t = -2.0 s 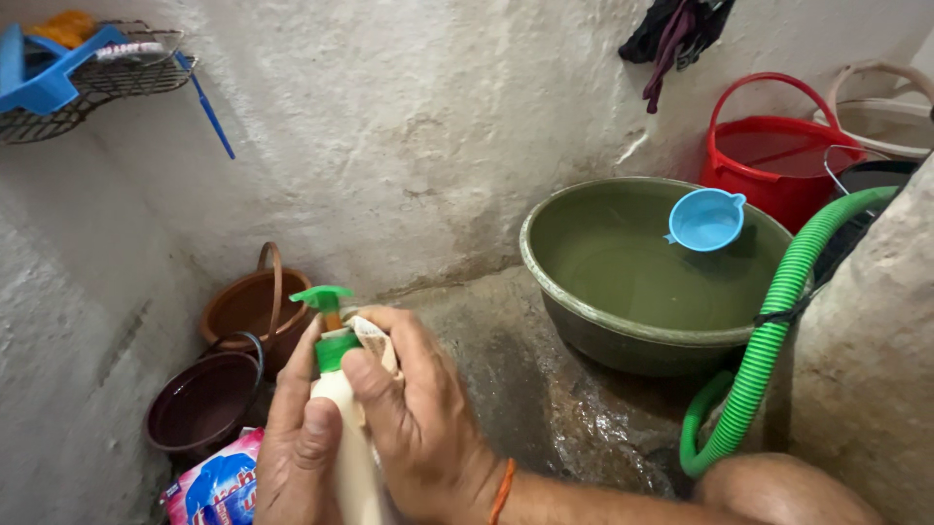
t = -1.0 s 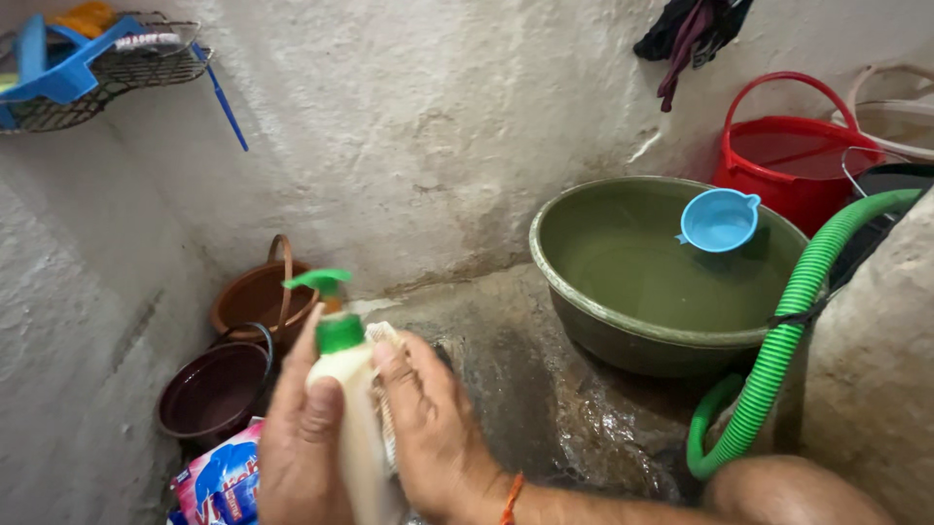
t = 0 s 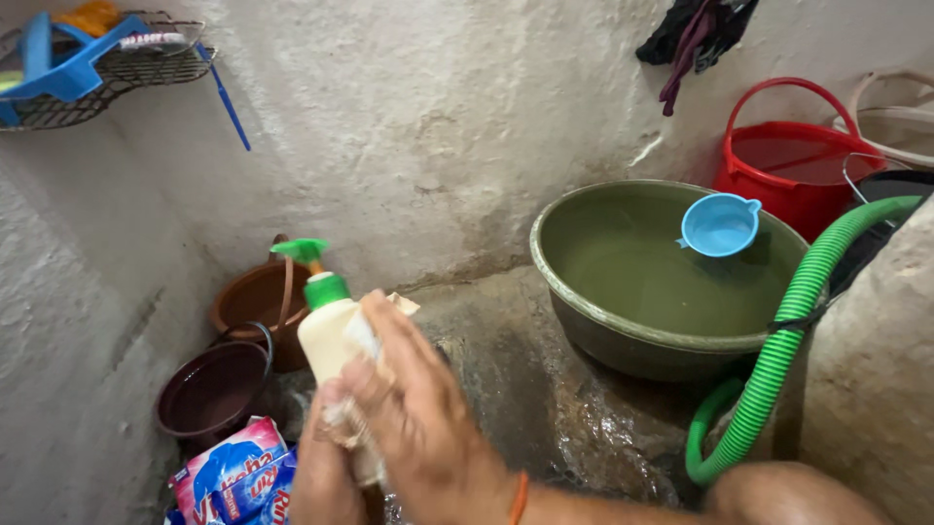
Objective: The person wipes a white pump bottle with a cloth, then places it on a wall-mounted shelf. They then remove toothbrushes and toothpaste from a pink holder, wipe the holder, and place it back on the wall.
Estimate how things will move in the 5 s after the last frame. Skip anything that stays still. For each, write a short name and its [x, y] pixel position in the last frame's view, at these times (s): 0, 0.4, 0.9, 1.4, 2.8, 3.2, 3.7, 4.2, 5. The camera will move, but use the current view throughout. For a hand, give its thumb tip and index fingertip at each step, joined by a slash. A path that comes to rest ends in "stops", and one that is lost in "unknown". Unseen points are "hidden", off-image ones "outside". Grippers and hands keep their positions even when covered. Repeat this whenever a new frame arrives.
white bottle with green pump: [339, 365] [328, 352] [356, 381] [342, 365] [351, 347] [345, 358] [344, 335] [339, 332] [358, 306]
off-white checked cloth: [360, 365] [347, 365] [390, 353] [368, 326] [379, 361] [410, 342] [381, 317] [362, 327] [329, 311]
left hand: [330, 388]/[364, 350] [306, 386]/[353, 356] [321, 398]/[365, 359] [321, 400]/[366, 364] [313, 374]/[349, 321] [337, 376]/[348, 344] [328, 379]/[346, 327] [353, 385]/[354, 325] [381, 414]/[350, 335]
right hand: [364, 365]/[383, 306] [330, 433]/[352, 331] [384, 341]/[390, 309] [347, 372]/[375, 287] [315, 421]/[402, 289] [367, 358]/[367, 320] [344, 400]/[390, 278] [367, 358]/[380, 272] [339, 416]/[323, 356]

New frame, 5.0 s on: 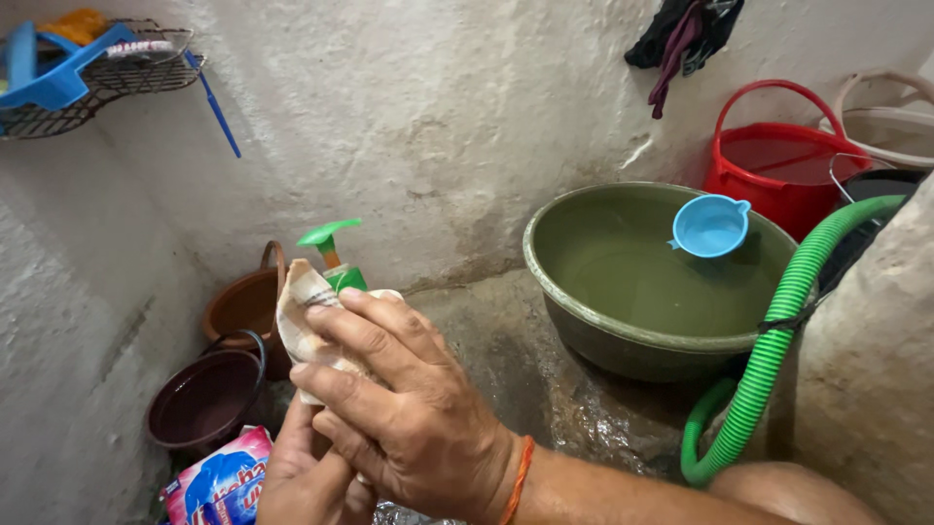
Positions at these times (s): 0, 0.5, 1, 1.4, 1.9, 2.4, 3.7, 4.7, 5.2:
white bottle with green pump: [344, 314] [345, 364] [327, 333] [348, 359] [302, 313] [350, 343] [302, 344] [300, 335] [332, 344]
off-white checked cloth: [309, 321] [371, 309] [335, 325] [383, 309] [302, 316] [398, 364] [388, 423] [301, 330] [367, 320]
left hand: [368, 423]/[337, 343] [362, 408]/[342, 337] [351, 398]/[342, 333] [349, 404]/[331, 339] [326, 374]/[335, 307] [336, 384]/[342, 326] [333, 386]/[309, 335] [306, 386]/[339, 337] [318, 387]/[350, 340]
right hand: [320, 425]/[303, 365] [357, 357]/[379, 274] [306, 445]/[328, 308] [357, 318]/[372, 269] [290, 434]/[307, 306] [386, 297]/[372, 308] [365, 365]/[363, 420] [300, 428]/[314, 333] [323, 381]/[363, 300]

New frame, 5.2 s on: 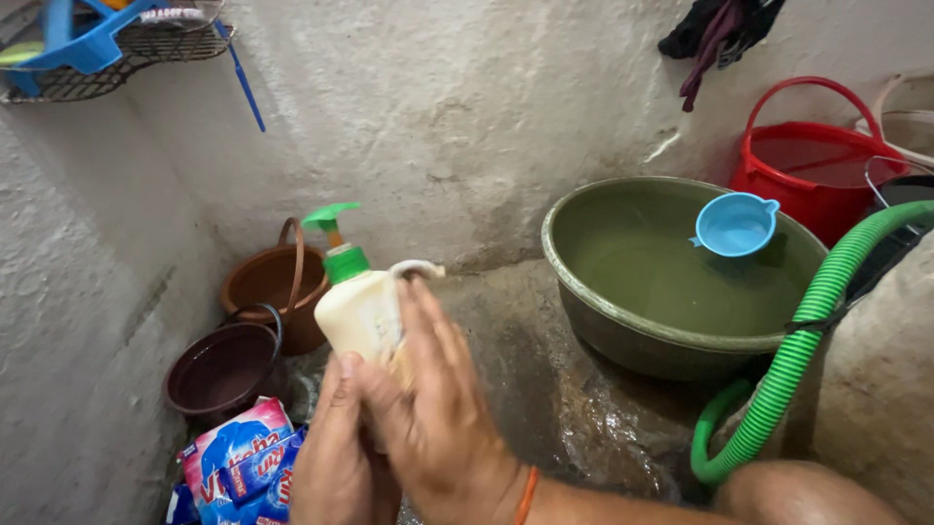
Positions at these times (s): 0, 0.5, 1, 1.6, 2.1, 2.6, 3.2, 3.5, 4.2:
white bottle with green pump: [360, 321] [382, 360] [420, 381] [365, 363] [390, 377] [321, 350] [176, 277] [12, 73] outside
off-white checked cloth: [406, 299] [419, 310] [441, 286] [410, 337] [437, 246] [384, 317] [429, 382] [392, 144] outside
left hand: [346, 364]/[377, 318] [361, 374]/[384, 321] [446, 412]/[400, 320] [411, 418]/[338, 298] [407, 442]/[388, 315] [305, 348]/[314, 276] [170, 405]/[142, 212] outside outside
right hand: [361, 358]/[401, 279] [420, 298]/[405, 296] [431, 301]/[415, 301] [369, 377]/[401, 353] [430, 276]/[419, 225] [391, 361]/[370, 309] [282, 459]/[281, 305] [300, 203]/[311, 121] outside

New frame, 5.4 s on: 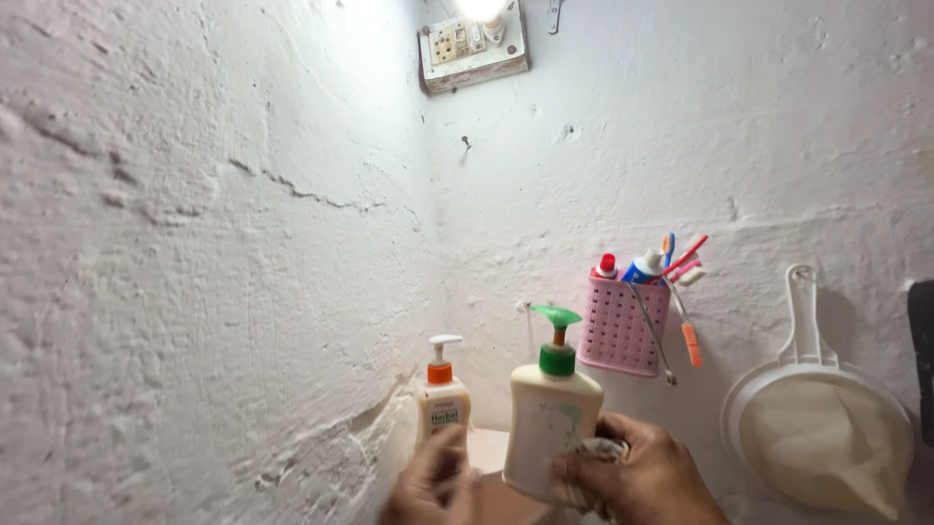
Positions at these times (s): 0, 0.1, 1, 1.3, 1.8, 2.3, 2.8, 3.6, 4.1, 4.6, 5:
white bottle with green pump: [552, 420] [547, 390] [490, 376] [493, 371] [502, 380] [517, 395] [535, 401] stops
off-white checked cloth: [595, 459] [589, 431] [552, 446] [536, 441] [519, 448] [553, 452] [577, 458] [567, 466] [542, 412] [546, 497] outside
herbal pump bottle with orange collar: [442, 413] [443, 411] [464, 400] [477, 405] [489, 402] [486, 410] [478, 411] [489, 411] [498, 409] stops
left hand: [475, 474]/[453, 435] [445, 454]/[410, 410] [459, 457]/[435, 420] [462, 457]/[442, 427] [470, 451]/[453, 417] [465, 460]/[445, 436] [450, 454]/[438, 428] [470, 448]/[449, 440] [461, 449]/[409, 409] outside/[466, 484] outside
right hand: [566, 471]/[579, 439] [553, 437]/[563, 412] [498, 415]/[489, 404] [484, 406]/[480, 416] [484, 430]/[478, 403] [508, 423]/[495, 414] [531, 436]/[512, 419] [518, 454]/[511, 433] [537, 428]/[535, 386] [540, 507]/[528, 469] outside

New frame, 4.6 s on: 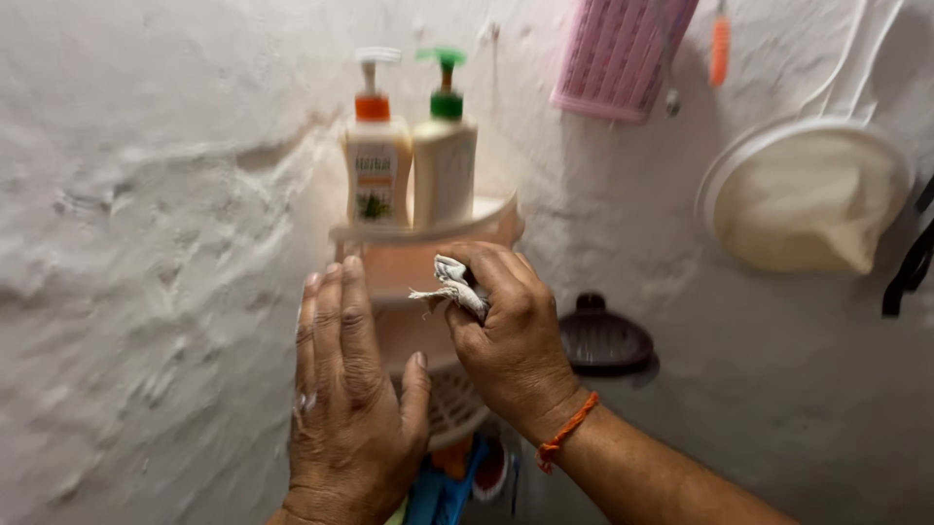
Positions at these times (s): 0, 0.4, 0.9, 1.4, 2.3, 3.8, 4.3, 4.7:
off-white checked cloth: [457, 287] [413, 517] outside [643, 271] [781, 34] outside outside outside
left hand: [416, 365]/[349, 263] outside/[333, 514] outside [585, 329]/[502, 191] [720, 18]/outside outside outside outside
right hand: [449, 297]/[439, 254] outside/[399, 487] outside [605, 283]/[615, 302] outside outside outside outside

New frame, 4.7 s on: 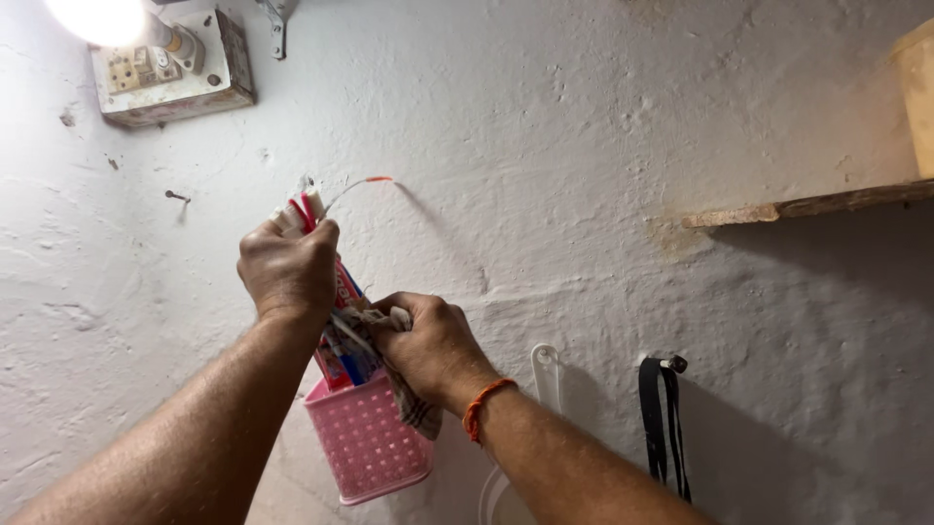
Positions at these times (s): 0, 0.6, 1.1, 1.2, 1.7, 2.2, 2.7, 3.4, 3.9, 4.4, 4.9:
off-white checked cloth: [397, 357] [438, 325] outside hidden hidden hidden hidden hidden hidden outside [377, 377]
bunch of toothbrushes and toothpaste tubes: [330, 284] [279, 253] outside hidden hidden hidden hidden hidden hidden hidden hidden
left hand: [322, 226]/[313, 236] [230, 169]/[194, 189] outside outside unknown
right hand: [367, 318]/[367, 316] [460, 264]/[449, 268] unknown

